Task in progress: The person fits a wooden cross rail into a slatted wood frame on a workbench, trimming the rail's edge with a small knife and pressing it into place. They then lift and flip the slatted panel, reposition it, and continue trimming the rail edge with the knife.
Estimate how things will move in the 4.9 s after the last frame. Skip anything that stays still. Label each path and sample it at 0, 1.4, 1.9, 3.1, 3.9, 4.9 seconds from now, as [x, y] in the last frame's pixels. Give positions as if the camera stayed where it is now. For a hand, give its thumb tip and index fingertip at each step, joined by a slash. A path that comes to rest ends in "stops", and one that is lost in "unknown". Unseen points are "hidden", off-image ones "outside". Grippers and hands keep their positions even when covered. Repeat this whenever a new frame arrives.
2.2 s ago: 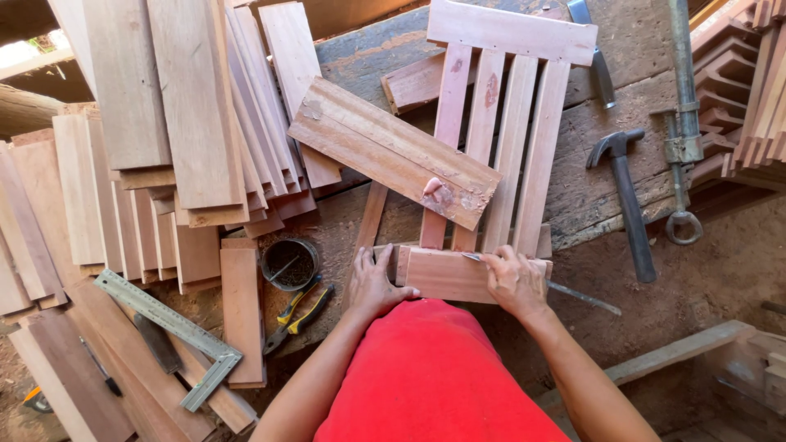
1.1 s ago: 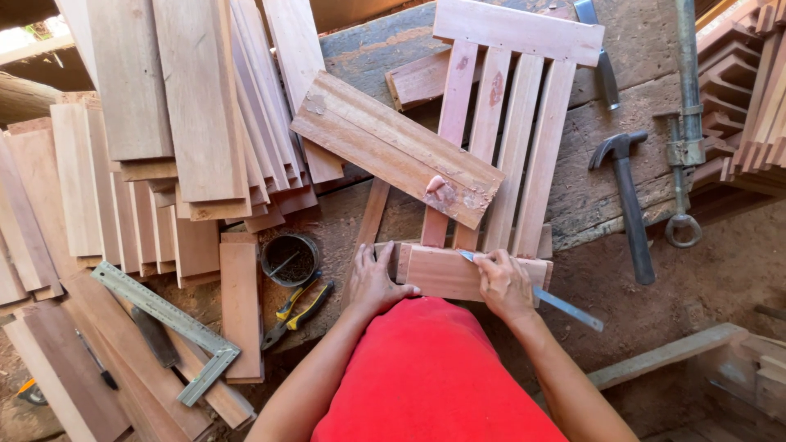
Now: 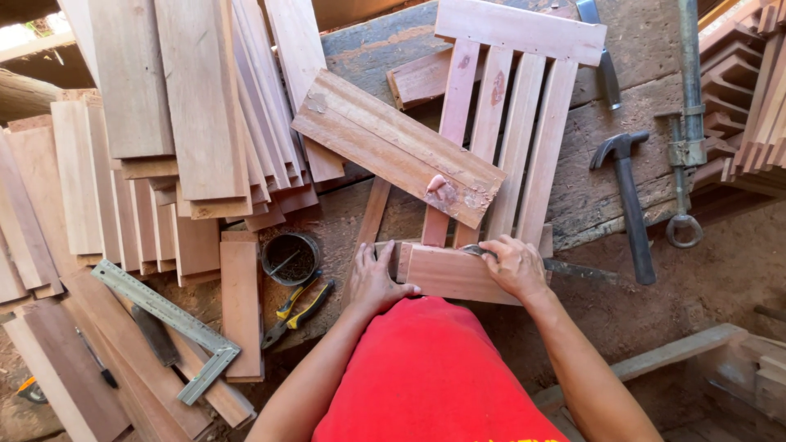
thin metal blade knife: [538, 263] [536, 265] [567, 265] [513, 268] [488, 255] hidden
left hand: [417, 292]/[391, 242] [416, 291]/[390, 242] [415, 292]/[389, 243] [416, 294]/[388, 243] [413, 286]/[386, 237] [382, 151]/[379, 162]
right hand: [486, 256]/[484, 249] [482, 255]/[480, 247] [508, 259]/[506, 250] [466, 258]/[450, 251] [450, 244]/[439, 234] unknown

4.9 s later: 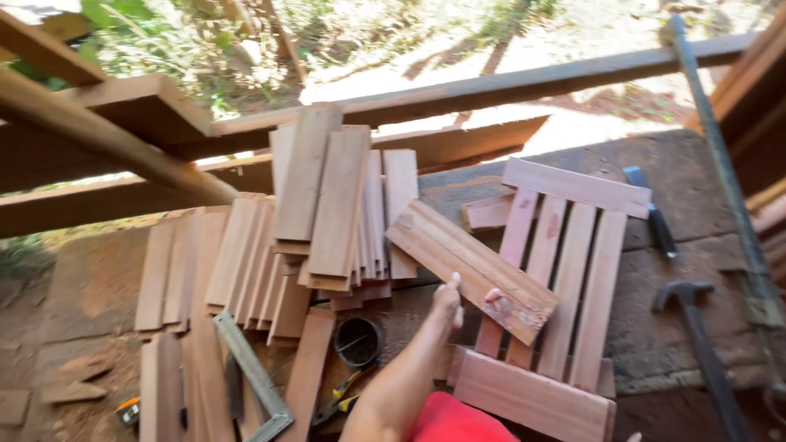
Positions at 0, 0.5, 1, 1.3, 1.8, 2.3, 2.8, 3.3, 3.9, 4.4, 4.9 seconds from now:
slatted wooden panel: [553, 289] [553, 289] [553, 289] [553, 289] [553, 289] [566, 281] [562, 282] [562, 285] [625, 313] [753, 186] [743, 105]
wide board with putty: [470, 270] [452, 207] [325, 191] [335, 184] stops
left hand: [458, 268]/[454, 277] [410, 202]/[406, 193] [294, 187]/[293, 202] [260, 204]/[265, 194] [456, 405]/[458, 364] [464, 411]/[456, 348] [474, 414]/[456, 352] [461, 350]/[456, 351] [511, 367]/[520, 345] [663, 221]/[644, 183] outside

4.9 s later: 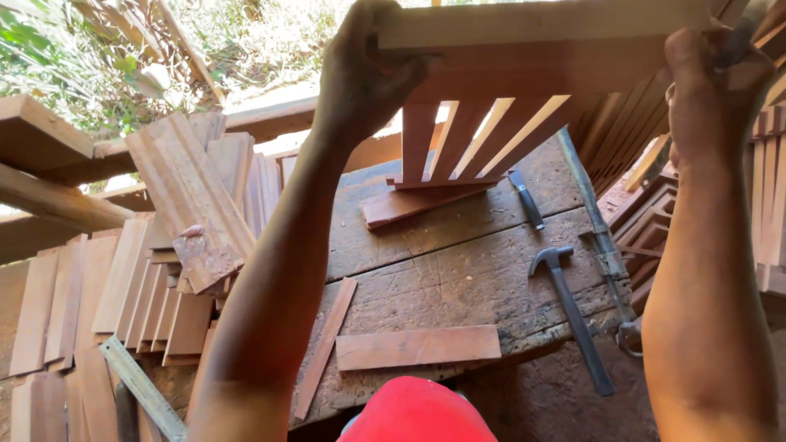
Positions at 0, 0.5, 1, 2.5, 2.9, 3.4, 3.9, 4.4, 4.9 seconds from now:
slatted wooden panel: [504, 98] [482, 92] [434, 132] [392, 265] [412, 277] [438, 274] [456, 276] [473, 246] [518, 97]
thin metal blade knife: [741, 37] [603, 299] [583, 367] [561, 257] [586, 244] [626, 236] [595, 242] [567, 247] [541, 252]
left hand: [432, 66]/[403, 24] [444, 6]/outside [364, 137]/[327, 141] [336, 382]/[278, 349] [348, 368]/[299, 333] [351, 360]/[316, 322] [349, 355]/[327, 321] [361, 322]/[331, 280] [398, 162]/[382, 130]
right hand: [683, 42]/[678, 55] [586, 272]/[574, 272] [562, 359]/[559, 353] [513, 239]/[501, 227] [514, 230]/[528, 240] [539, 212]/[550, 207] [535, 205]/[549, 204] [552, 214]/[564, 220] [537, 258]/[534, 246]

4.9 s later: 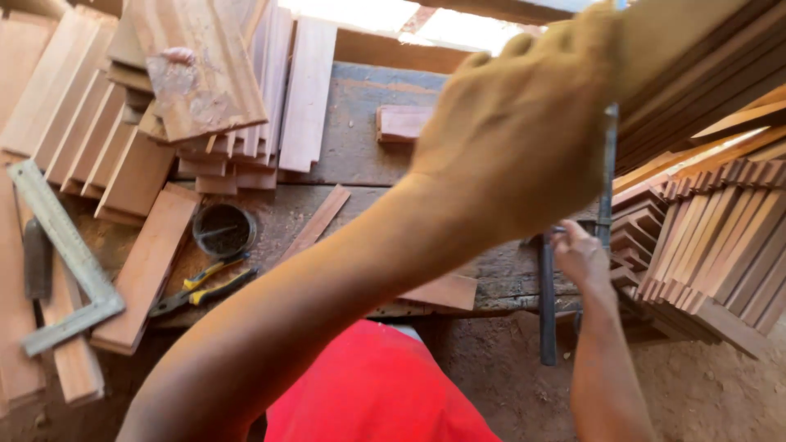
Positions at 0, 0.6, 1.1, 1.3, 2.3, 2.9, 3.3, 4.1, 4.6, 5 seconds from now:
slatted wooden panel: [675, 55] [558, 131] [592, 127] [584, 144] [672, 109] [675, 117] [664, 118] [655, 121] [632, 144] [517, 149]
thin metal blade knife: [565, 233] [554, 240] [544, 245] [532, 269] [438, 235] [440, 283] [438, 297] [423, 274] [428, 259] [455, 298]
left hand: [582, 90]/[584, 32] [458, 232]/[443, 144] [470, 209]/[480, 83] [485, 197]/[534, 55] [607, 149]/[650, 36] [608, 158]/[661, 44] [607, 146]/[650, 39] [586, 151]/[643, 38] [576, 145]/[639, 24] [485, 87]/[469, 15]
right hand: [560, 238]/[560, 224] [553, 256]/[555, 243] [540, 259]/[549, 239] [530, 283]/[539, 265] [440, 247]/[437, 236] [441, 249]/[429, 248] [444, 256]/[431, 255] [434, 243]/[429, 232] [429, 245]/[427, 234] [452, 305]/[455, 293]

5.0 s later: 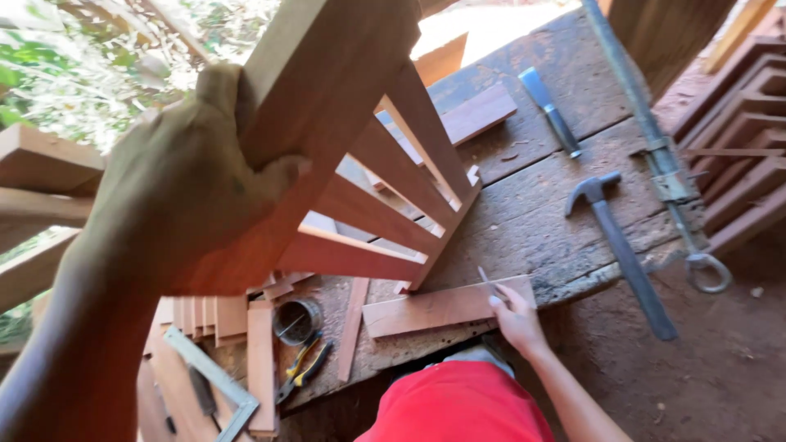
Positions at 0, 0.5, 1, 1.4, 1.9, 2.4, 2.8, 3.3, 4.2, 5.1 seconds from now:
slatted wooden panel: [362, 184] [355, 184] [344, 227] [315, 275] [303, 319] [348, 311] [397, 273] [427, 227] [405, 225] [390, 230]
thin metal blade knife: [497, 295] [513, 292] [566, 295] [502, 268] [443, 288] [473, 206] [473, 170] [445, 223] [388, 331] [380, 312]
left hand: [293, 159]/[236, 123] [323, 134]/[246, 94] [180, 233]/[137, 213] [144, 377]/[101, 363] outside outside [314, 396]/[342, 384] [382, 366]/[402, 351] [353, 363]/[327, 336] [344, 360]/[332, 334]
right hand: [495, 303]/[497, 288] [514, 302]/[511, 290] [558, 295]/[575, 270] [511, 214]/[507, 211] [449, 239]/[443, 245] [447, 166]/[451, 183] [437, 137]/[433, 150] [494, 193]/[489, 195] [384, 342]/[382, 318] [366, 315]/[360, 308]

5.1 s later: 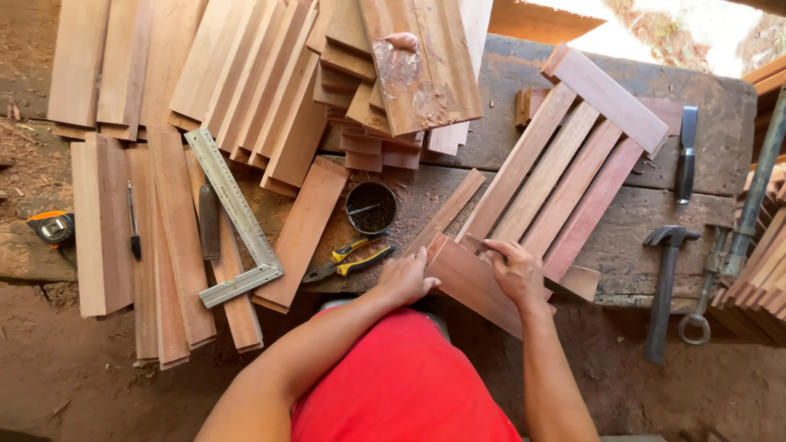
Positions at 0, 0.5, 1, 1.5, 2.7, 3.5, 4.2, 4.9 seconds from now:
slatted wooden panel: [559, 190] [563, 195] [568, 200] [568, 200] [576, 211] [573, 213] [568, 212] [650, 226]
thin metal blade knife: [510, 260] [557, 252] [534, 234] [573, 125] [678, 290] [548, 341] [551, 352] [712, 412]
left hand: [436, 282]/[418, 249] [430, 284]/[416, 258] [497, 286]/[496, 295] [469, 227]/[463, 221] [431, 294]/[431, 255] [437, 303]/[436, 255] [443, 285]/[438, 258] [534, 247]/[545, 213]
right hand: [488, 254]/[484, 244] [555, 270]/[559, 238] [533, 240]/[537, 218] [549, 192]/[535, 200] [633, 302]/[643, 285] [547, 357]/[560, 338] [538, 347]/[562, 341] [722, 403]/[723, 393]

